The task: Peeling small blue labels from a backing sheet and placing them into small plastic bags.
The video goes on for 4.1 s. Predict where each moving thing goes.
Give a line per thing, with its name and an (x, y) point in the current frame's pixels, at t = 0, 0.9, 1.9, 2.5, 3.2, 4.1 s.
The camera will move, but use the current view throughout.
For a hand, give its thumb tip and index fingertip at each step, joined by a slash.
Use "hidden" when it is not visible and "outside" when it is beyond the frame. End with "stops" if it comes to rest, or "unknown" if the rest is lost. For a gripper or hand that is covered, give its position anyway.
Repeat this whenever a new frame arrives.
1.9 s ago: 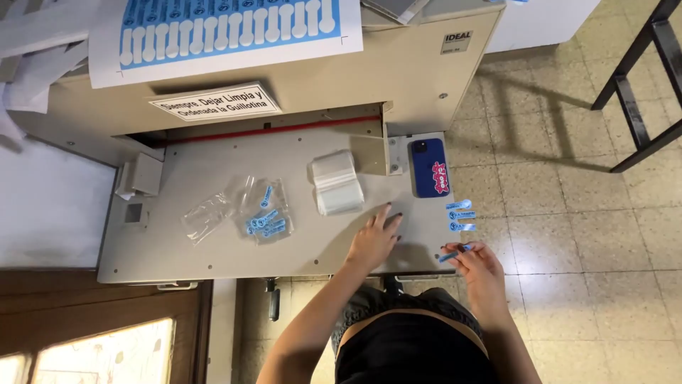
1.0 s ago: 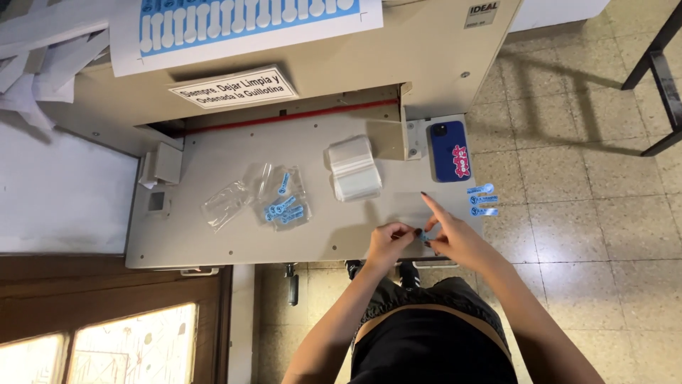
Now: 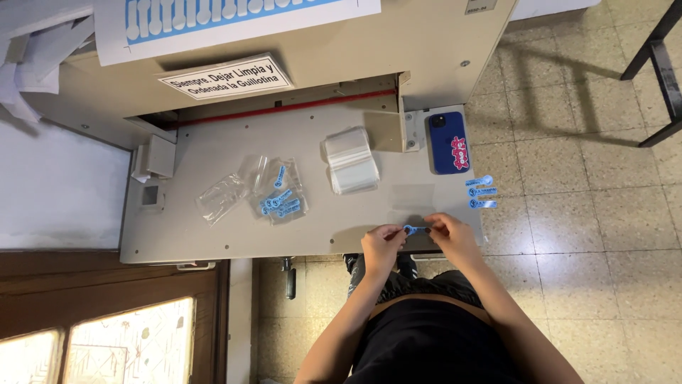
small blue label: (415, 229) (413, 230) (416, 229) (281, 192) (291, 182) (291, 182)
small blue label: (484, 204) (484, 204) (484, 204) (511, 182) (513, 230) (513, 239)
small clear plastic bag: (412, 206) (412, 206) (410, 208) (285, 184) stops
left hand: (405, 234)/(401, 228) (401, 232)/(401, 231) (413, 235)/(401, 237) (269, 208)/(267, 202) (274, 176)/(262, 147) (351, 177)/(354, 165)
right hand: (432, 231)/(427, 218) (429, 231)/(429, 227) (470, 208)/(483, 210) (503, 197)/(511, 190) (506, 250)/(514, 239) (508, 258)/(513, 245)

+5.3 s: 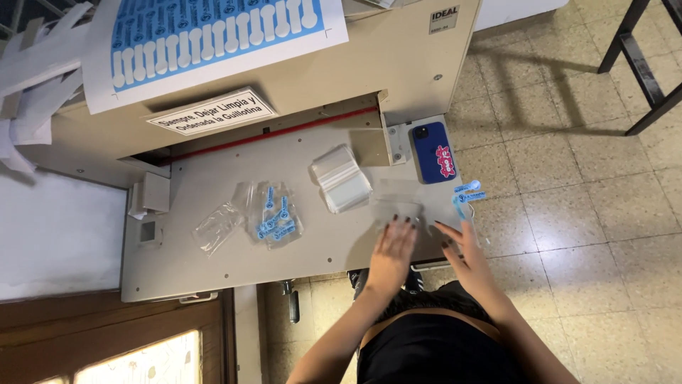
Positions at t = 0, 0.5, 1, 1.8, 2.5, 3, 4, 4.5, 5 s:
small blue label: (460, 209) (448, 204) (451, 188) (443, 240) (436, 241) stops
small clear plastic bag: (397, 206) (411, 210) (430, 215) stops
small clear plastic bag: (394, 195) (391, 199) (365, 216) (372, 221) stops
left hand: (411, 243)/(418, 230) (411, 240)/(414, 217) (376, 240)/(360, 220) (434, 240)/(432, 244) (427, 242)/(428, 243) (426, 240)/(425, 240) (422, 243)/(424, 237) (419, 241)/(410, 231) (420, 240)/(409, 234)
right hand: (444, 240)/(457, 205) (440, 234)/(445, 203) (446, 228)/(446, 198) (453, 242)/(455, 240) (452, 237)/(450, 236) (451, 236)/(451, 234) (447, 238)/(449, 239) stops

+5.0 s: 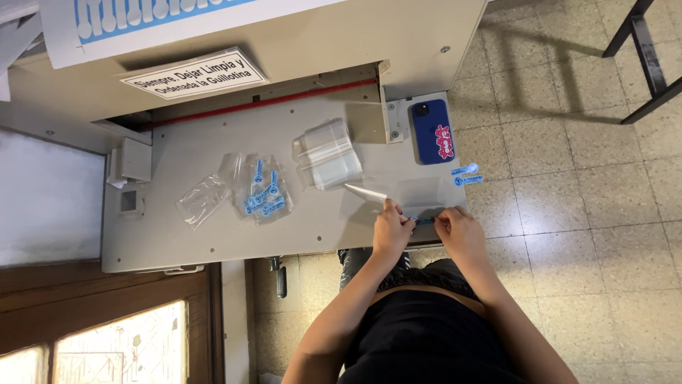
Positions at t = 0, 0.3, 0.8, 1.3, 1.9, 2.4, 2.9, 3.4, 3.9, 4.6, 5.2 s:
small blue label: (423, 221) (424, 222) (424, 221) (429, 217) (324, 203) (240, 192) stops
small blue label: (468, 180) (468, 180) (468, 180) (468, 180) (465, 179) (399, 153) (418, 141) (416, 146) (414, 179) (404, 231) (401, 231)
small clear plastic bag: (421, 199) (421, 199) (421, 199) (425, 200) (388, 216) (243, 177) (242, 182) stops
small clear plastic bag: (364, 198) (364, 198) (364, 198) (364, 198) (364, 198) (363, 197) (393, 196) (400, 199) (398, 208) stops
left hand: (412, 221)/(400, 214) (413, 222)/(401, 215) (413, 222)/(402, 216) (415, 221)/(403, 224) (370, 222)/(370, 230) (247, 213)/(240, 195) (383, 259)/(391, 237) (387, 256)/(403, 243) (391, 258)/(395, 237) (393, 230)/(393, 230) (394, 228)/(391, 229)
right hand: (438, 219)/(441, 222) (438, 219)/(441, 222) (438, 218)/(441, 222) (446, 217)/(468, 229) (472, 176)/(485, 180) (373, 196)/(409, 161) (406, 179)/(423, 149) (417, 181)/(420, 157) (423, 186)/(422, 180) (417, 226)/(419, 223) (410, 228)/(413, 230)

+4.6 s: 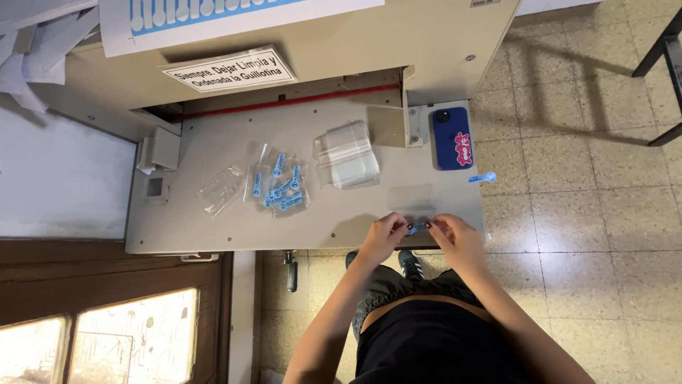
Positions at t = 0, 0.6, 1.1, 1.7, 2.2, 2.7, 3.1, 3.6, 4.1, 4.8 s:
small blue label: (417, 227) (414, 228) (415, 228) (416, 229) (416, 230) (416, 230) (416, 228) (423, 228) (269, 185) (268, 177)
small blue label: (483, 177) (483, 177) (483, 177) (483, 177) (483, 177) (483, 177) (483, 177) (481, 179) (482, 160) (323, 150)
small clear plastic bag: (411, 207) (411, 207) (411, 207) (411, 207) (411, 207) (411, 207) (411, 207) (406, 208) (268, 182) (258, 171)
left hand: (405, 227)/(405, 228) (406, 226)/(404, 227) (408, 228)/(403, 229) (408, 229)/(403, 233) (408, 229)/(404, 233) (408, 229)/(404, 233) (408, 227)/(396, 227) (418, 253)/(422, 227) (261, 202)/(261, 194) (260, 191)/(263, 181)
right hand: (429, 223)/(431, 221) (423, 226)/(425, 229) (422, 227)/(428, 230) (424, 228)/(429, 232) (425, 229)/(429, 234) (424, 229)/(429, 233) (424, 228)/(439, 233) (487, 179)/(505, 185) (455, 179)/(479, 162) (327, 182)/(320, 157)

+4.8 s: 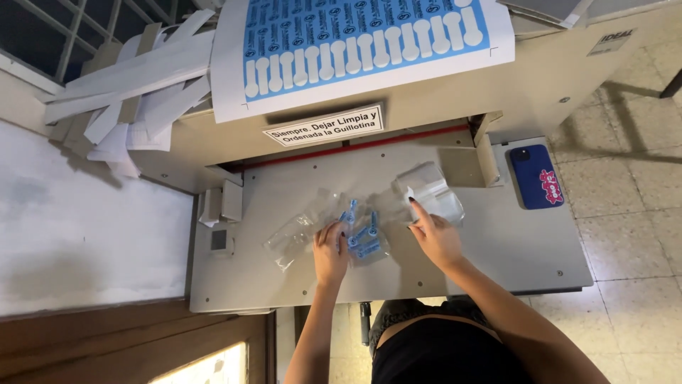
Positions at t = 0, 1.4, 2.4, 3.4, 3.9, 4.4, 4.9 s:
small blue label: (345, 222) (356, 238) stops
small blue label: (409, 193) (496, 216) (552, 222) (551, 242) (543, 255) (568, 242) (544, 247)
small clear plastic bag: (336, 217) (351, 227) stops
small clear plastic bag: (428, 208) (494, 241) (533, 248) (539, 246) stops
small clear plastic bag: hidden (418, 223) (437, 238) stops
left hand: (341, 238)/(344, 227) (434, 251)/(429, 225) (512, 284)/(507, 244) (535, 259)/(544, 268) (544, 258)/(537, 251) (531, 263)/(516, 248) (550, 263)/(545, 260)
right hand: (413, 225)/(410, 200) (483, 271)/(490, 229) (540, 284)/(543, 235) (553, 296)/(540, 255) (543, 304)/(540, 271) (556, 287)/(566, 255) (554, 284)/(553, 256)

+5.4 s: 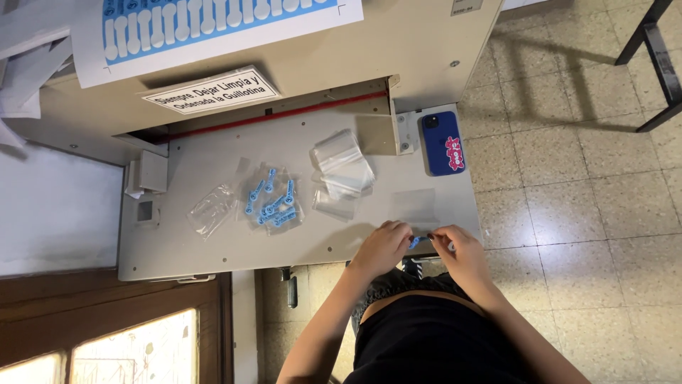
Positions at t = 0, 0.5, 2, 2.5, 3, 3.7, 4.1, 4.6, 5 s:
small blue label: (418, 240) (420, 240) (422, 238) (422, 238) (420, 237) (381, 236) (357, 235) (261, 178) (258, 188)
small clear plastic bag: (413, 210) (413, 210) (413, 210) (413, 210) (413, 210) (407, 211) (354, 232) (245, 180) (253, 173)
left hand: (411, 240)/(406, 240) (413, 238)/(405, 240) (415, 235)/(409, 232) (416, 235)/(410, 233) (407, 236)/(391, 232) (414, 269)/(431, 226) (358, 226)/(358, 228) (258, 206)/(259, 188) (314, 208)/(308, 185)
right hand: (434, 238)/(432, 234) (435, 236)/(433, 232) (432, 237)/(432, 232) (433, 237)/(433, 231) (432, 236)/(445, 231) (428, 236)/(448, 232) (427, 213)/(437, 208) (357, 192)/(365, 199) (342, 192)/(352, 194)

